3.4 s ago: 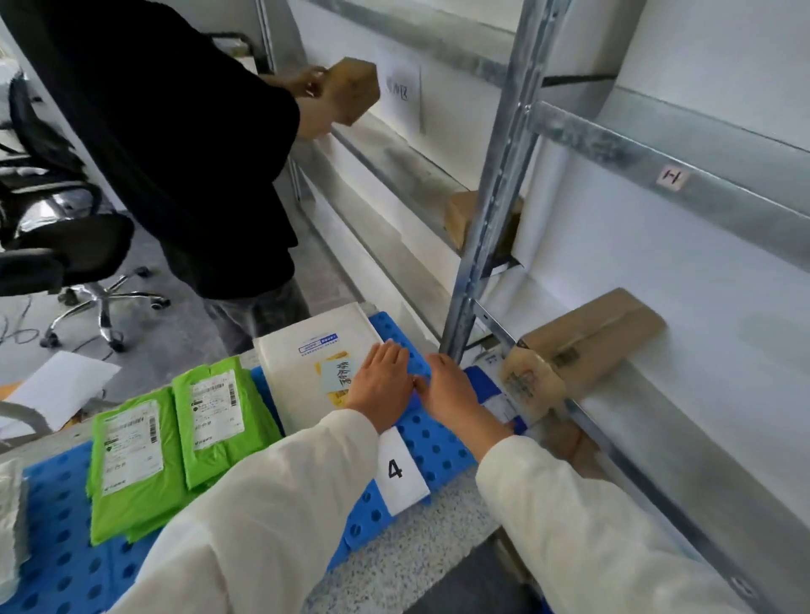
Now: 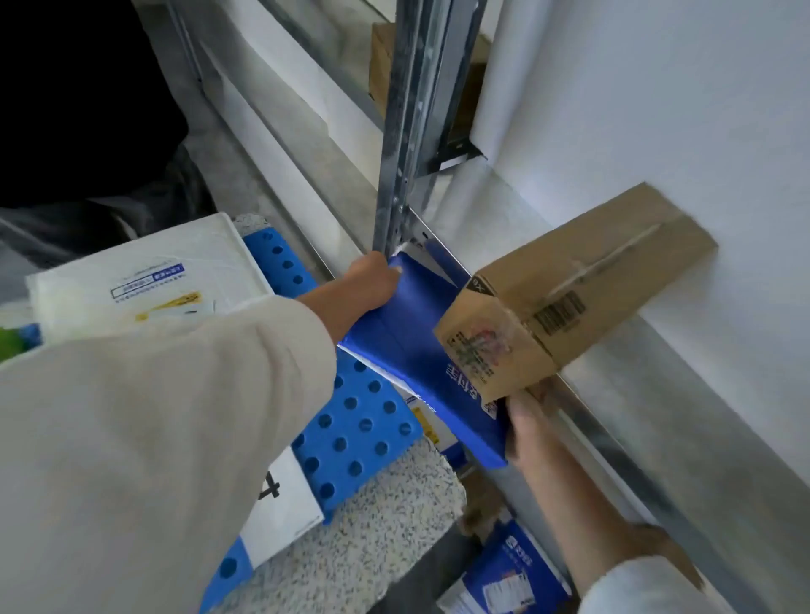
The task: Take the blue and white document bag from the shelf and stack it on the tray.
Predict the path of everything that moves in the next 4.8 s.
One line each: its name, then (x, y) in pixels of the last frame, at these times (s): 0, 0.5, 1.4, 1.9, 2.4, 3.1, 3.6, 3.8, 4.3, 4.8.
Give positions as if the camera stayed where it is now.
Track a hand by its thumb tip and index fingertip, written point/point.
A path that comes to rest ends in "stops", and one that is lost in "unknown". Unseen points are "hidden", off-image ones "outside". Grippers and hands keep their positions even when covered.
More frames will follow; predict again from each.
blue document bags with white label: (424, 354) (411, 414) outside outside (196, 417) (185, 318) (194, 339) (196, 343) (229, 297) (229, 297)
left hand: (393, 266)/(378, 278) (369, 324)/(354, 338) outside outside outside outside (63, 379)/(42, 360) (72, 378)/(49, 361) (62, 302)/(49, 222) outside/(150, 489)
right hand: (491, 375)/(480, 375) (475, 450)/(465, 435) outside outside (229, 447)/(234, 467) (207, 263)/(219, 260) (222, 303)/(234, 259) (234, 310)/(246, 262) (198, 295)/(209, 267) outside/(297, 546)

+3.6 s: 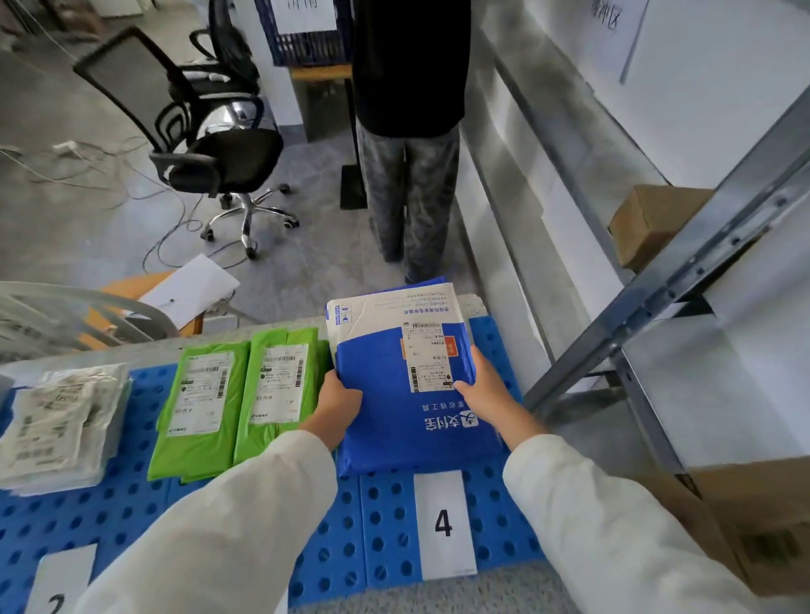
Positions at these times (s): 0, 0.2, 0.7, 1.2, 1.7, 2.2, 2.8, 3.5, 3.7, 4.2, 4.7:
blue document bags with white label: (408, 377) (406, 379) (432, 361) stops
left hand: (356, 394)/(345, 374) (359, 394)/(346, 375) (400, 374)/(408, 327) (460, 601)/(474, 544) unknown
right hand: (452, 377)/(466, 344) (455, 382)/(472, 348) (462, 389)/(468, 367) outside unknown

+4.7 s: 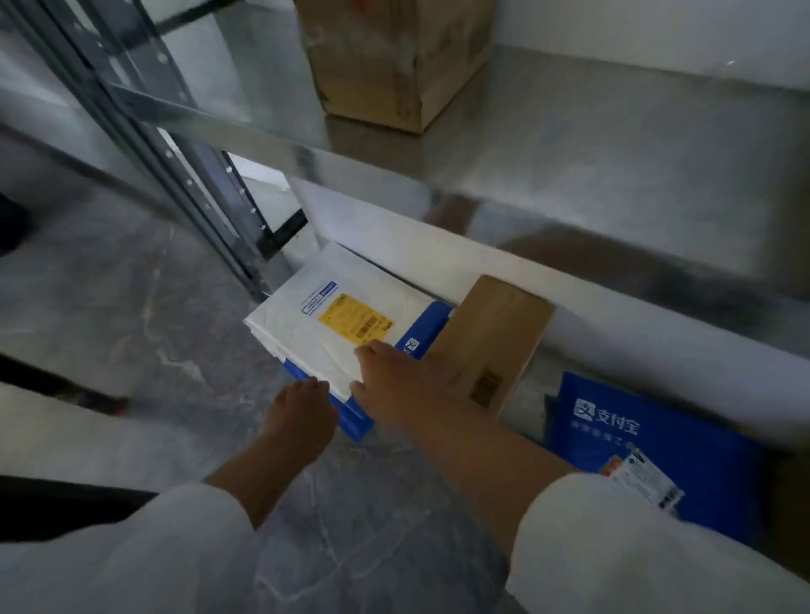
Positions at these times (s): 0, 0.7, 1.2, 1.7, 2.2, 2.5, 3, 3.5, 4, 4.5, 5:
white and blue document bags with yellow label: (348, 327) (342, 327) (310, 373) (260, 437) hidden hidden hidden hidden hidden hidden hidden
left hand: (332, 397)/(326, 389) (349, 359)/(334, 364) (274, 405)/(284, 413) (118, 520)/(131, 502) unknown
right hand: (354, 374)/(362, 353) (362, 335)/(369, 320) (347, 317)/(373, 314) (350, 367)/(407, 358) unknown

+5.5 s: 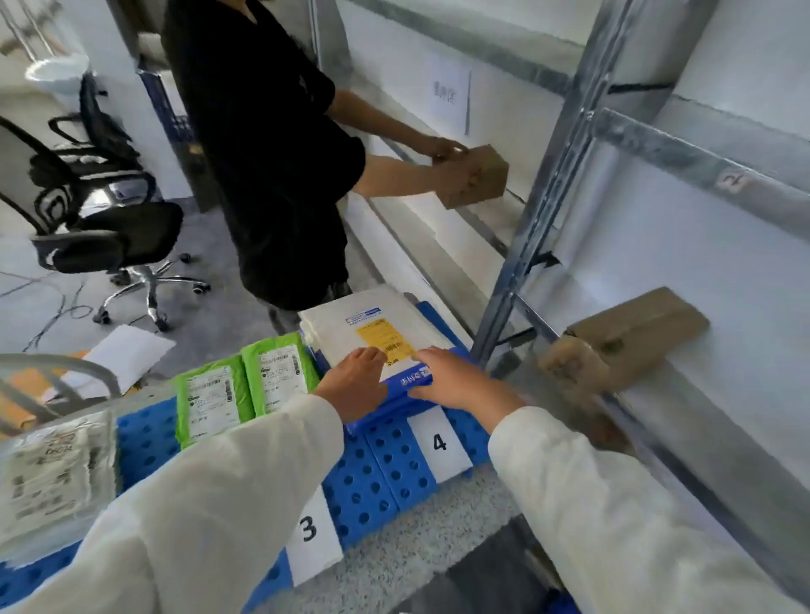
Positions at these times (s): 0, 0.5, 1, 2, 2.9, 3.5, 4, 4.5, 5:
left hand: (384, 378)/(386, 351) (526, 532)/(525, 498) outside outside outside (579, 609)/(579, 593) (559, 608)/(557, 596) outside outside
right hand: (408, 388)/(410, 354) (568, 560)/(585, 521) outside outside outside outside outside outside outside

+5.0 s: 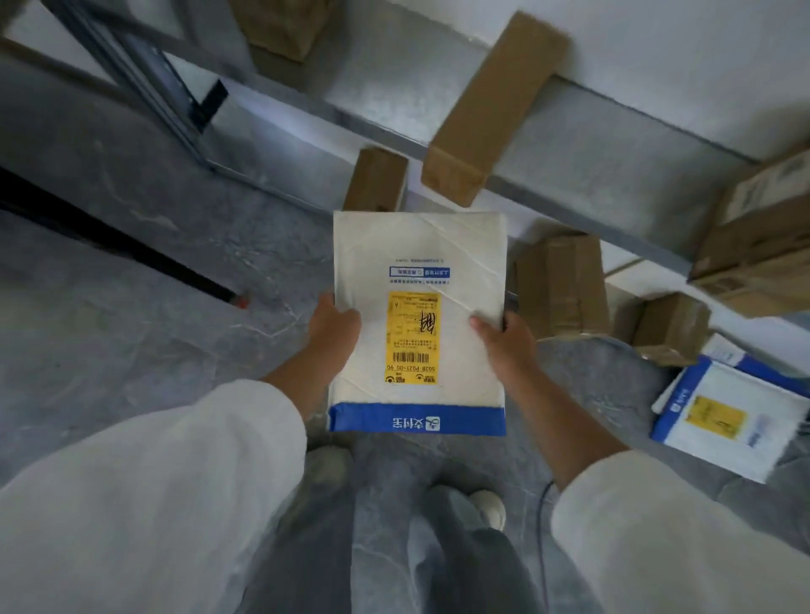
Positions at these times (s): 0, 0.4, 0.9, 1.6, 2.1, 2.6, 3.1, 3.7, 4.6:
white and blue document bags with scribbled yellow label: (418, 325) (363, 415) hidden hidden hidden hidden hidden outside hidden
left hand: (349, 316)/(341, 298) (198, 415)/(228, 381) unknown
right hand: (470, 314)/(482, 319) (469, 342)/(492, 346) unknown

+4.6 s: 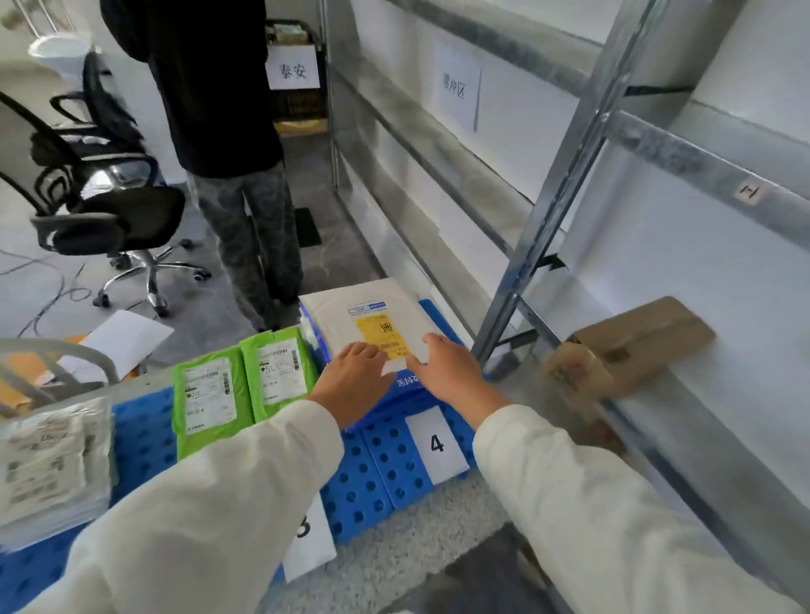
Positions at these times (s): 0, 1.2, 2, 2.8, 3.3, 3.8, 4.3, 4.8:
left hand: (394, 367)/(387, 351) outside unknown
right hand: (408, 352)/(427, 342) outside unknown

